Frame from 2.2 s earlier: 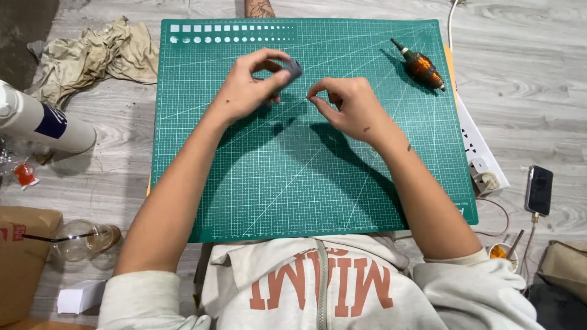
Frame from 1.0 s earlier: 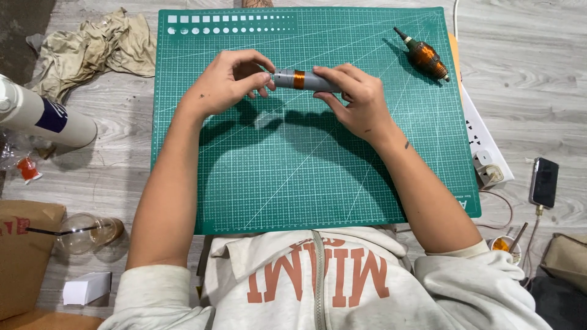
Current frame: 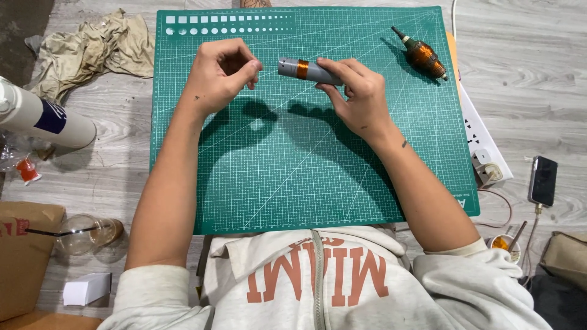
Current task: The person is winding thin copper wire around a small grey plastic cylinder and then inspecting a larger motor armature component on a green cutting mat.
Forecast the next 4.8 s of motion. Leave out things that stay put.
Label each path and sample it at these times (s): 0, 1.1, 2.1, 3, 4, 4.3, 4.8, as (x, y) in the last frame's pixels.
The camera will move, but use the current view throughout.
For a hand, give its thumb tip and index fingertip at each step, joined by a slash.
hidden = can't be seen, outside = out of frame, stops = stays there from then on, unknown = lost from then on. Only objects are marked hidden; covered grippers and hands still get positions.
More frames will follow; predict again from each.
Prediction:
left hand: (262, 66)/(258, 70) (272, 66)/(272, 67) (265, 51)/(261, 42) (266, 51)/(260, 44) (255, 47)/(260, 52) (259, 39)/(260, 43) (257, 37)/(263, 43)
right hand: (322, 85)/(319, 59) (318, 79)/(313, 61) (319, 78)/(323, 51) (313, 82)/(315, 59) (310, 86)/(308, 64) (317, 80)/(316, 57) (317, 77)/(319, 55)

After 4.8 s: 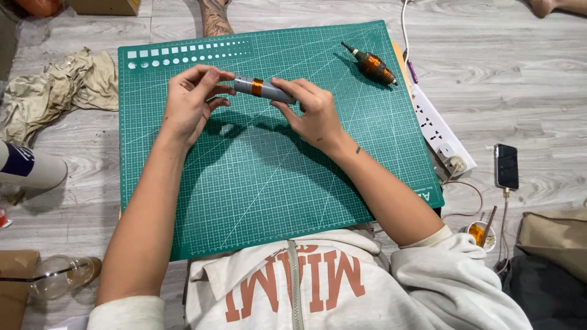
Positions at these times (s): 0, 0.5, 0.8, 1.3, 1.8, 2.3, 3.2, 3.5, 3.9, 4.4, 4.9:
grey plastic tube with copper windings: (265, 89) (263, 90) (261, 94) (260, 95) (261, 92) (261, 96) (262, 95) (260, 105) (257, 120) (267, 134) (267, 136)
left hand: (215, 68)/(222, 73) (230, 84)/(230, 78) (224, 83)/(227, 82) (225, 91)/(224, 81) (229, 83)/(224, 74) (231, 87)/(226, 82) (215, 94)/(228, 83) (254, 122)/(253, 94) (259, 129)/(252, 114) (269, 142)/(263, 131) (266, 148)/(265, 129)
right hand: (275, 99)/(272, 79) (274, 100)/(271, 81) (273, 101)/(269, 83) (272, 103)/(268, 84) (270, 101)/(268, 80) (269, 106)/(267, 85) (271, 103)/(267, 83) (269, 111)/(265, 95) (273, 116)/(269, 103) (282, 113)/(273, 114) (283, 110)/(274, 115)

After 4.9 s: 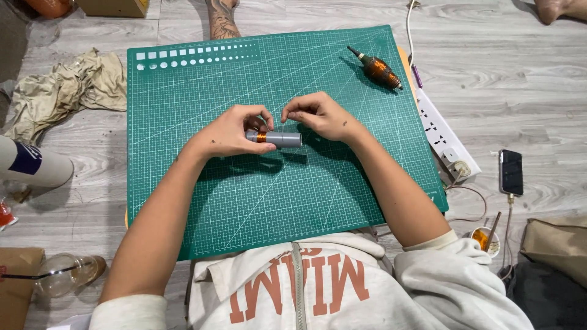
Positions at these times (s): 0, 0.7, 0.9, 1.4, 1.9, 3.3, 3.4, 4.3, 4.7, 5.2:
grey plastic tube with copper windings: (272, 138) (272, 135) (272, 132) (259, 117) (251, 112) (271, 143) (260, 129) (247, 109) (257, 127) (260, 110)
copper-wound motor armature: (380, 71) (380, 71) (380, 71) (380, 71) (380, 71) (380, 71) (380, 71) (381, 77) (383, 81) (384, 84)
left hand: (271, 150)/(270, 131) (271, 144)/(271, 132) (271, 142)/(271, 134) (264, 128)/(255, 116) (254, 121)/(243, 111) (275, 153)/(267, 143) (268, 137)/(259, 126) (253, 118)/(240, 104) (256, 137)/(251, 126) (266, 122)/(260, 105)
right hand: (290, 113)/(280, 118) (284, 113)/(278, 116) (285, 112)/(277, 115) (280, 122)/(280, 131) (277, 128)/(269, 128) (288, 118)/(279, 120) (284, 129)/(271, 128) (274, 135)/(263, 136) (283, 113)/(274, 118) (287, 115)/(282, 120)

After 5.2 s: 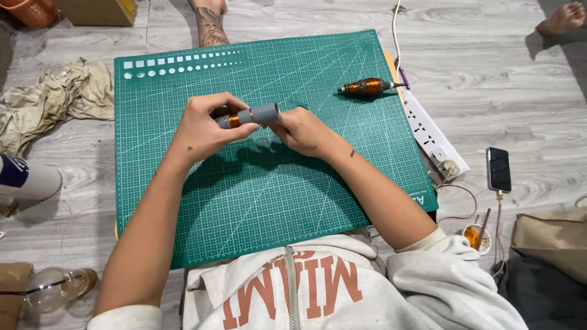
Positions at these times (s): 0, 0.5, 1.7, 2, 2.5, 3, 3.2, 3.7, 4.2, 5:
grey plastic tube with copper windings: (247, 117) (252, 116) (239, 105) (217, 90) (208, 85) (71, 51) (1, 68) (9, 70) (67, 66) (196, 121)
copper-wound motor armature: (367, 88) (369, 89) (365, 88) (366, 91) (367, 90) (365, 88) (363, 83) (359, 74) (350, 73) (350, 73)
left hand: (253, 129)/(247, 113) (260, 128)/(256, 110) (248, 113)/(245, 102) (226, 97)/(223, 87) (216, 90)/(213, 83) (77, 53)/(78, 53) (5, 66)/(17, 71) (33, 72)/outside (99, 78)/(56, 37) (210, 134)/(188, 117)
right hand: (274, 122)/(269, 126) (348, 75)/(324, 78) (382, 94)/(375, 83) (377, 100)/(370, 78) (368, 104)/(365, 83) (367, 103)/(367, 76) (364, 97)/(367, 73) (365, 84)/(366, 65) (301, 75)/(309, 29) (255, 158)/(250, 153)

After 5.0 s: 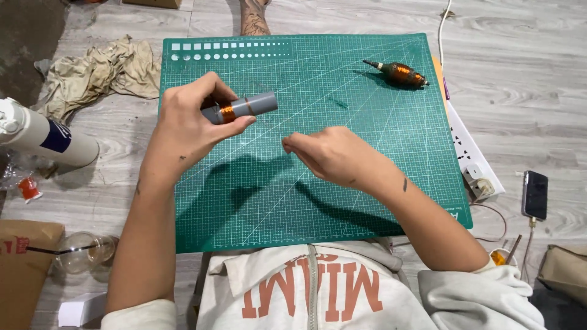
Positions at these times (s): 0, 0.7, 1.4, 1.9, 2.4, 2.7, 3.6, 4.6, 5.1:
grey plastic tube with copper windings: (240, 109) (273, 132) (266, 130) (263, 136) (274, 148) (272, 149) (279, 144) (300, 138) (311, 134)
left hand: (252, 123)/(234, 104) (277, 137)/(264, 124) (267, 136)/(258, 121) (270, 143)/(258, 127) (282, 159)/(270, 139) (276, 157)/(269, 140) (284, 152)/(292, 134) outside (318, 150)/(323, 123)
right hand: (293, 152)/(288, 146) (298, 164)/(289, 171) (296, 169)/(290, 174) (294, 175)/(282, 176) (299, 157)/(293, 162) (303, 144)/(294, 153) (301, 140)/(298, 139) (457, 150)/(441, 157) (336, 152)/(332, 166)

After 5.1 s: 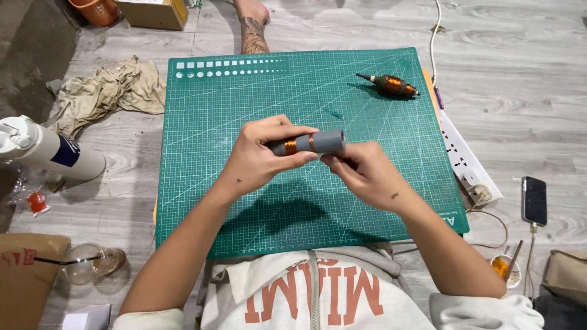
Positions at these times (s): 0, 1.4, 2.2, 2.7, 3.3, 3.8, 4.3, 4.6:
grey plastic tube with copper windings: (305, 143) (291, 148) (282, 133) (309, 163) (294, 159) (301, 173) (297, 161) (297, 146)
left hand: (312, 158)/(316, 132) (291, 160)/(284, 140) (283, 142)/(274, 126) (314, 172)/(304, 153) (299, 168)/(290, 147) (305, 184)/(297, 164) (298, 169)/(293, 154) (303, 156)/(295, 136)
right hand: (330, 160)/(327, 173) (312, 185)/(306, 191) (316, 159)/(313, 171) (332, 166)/(309, 153) (324, 170)/(323, 177) (321, 150)/(316, 153) (320, 146)/(317, 155) (320, 172)/(316, 178)

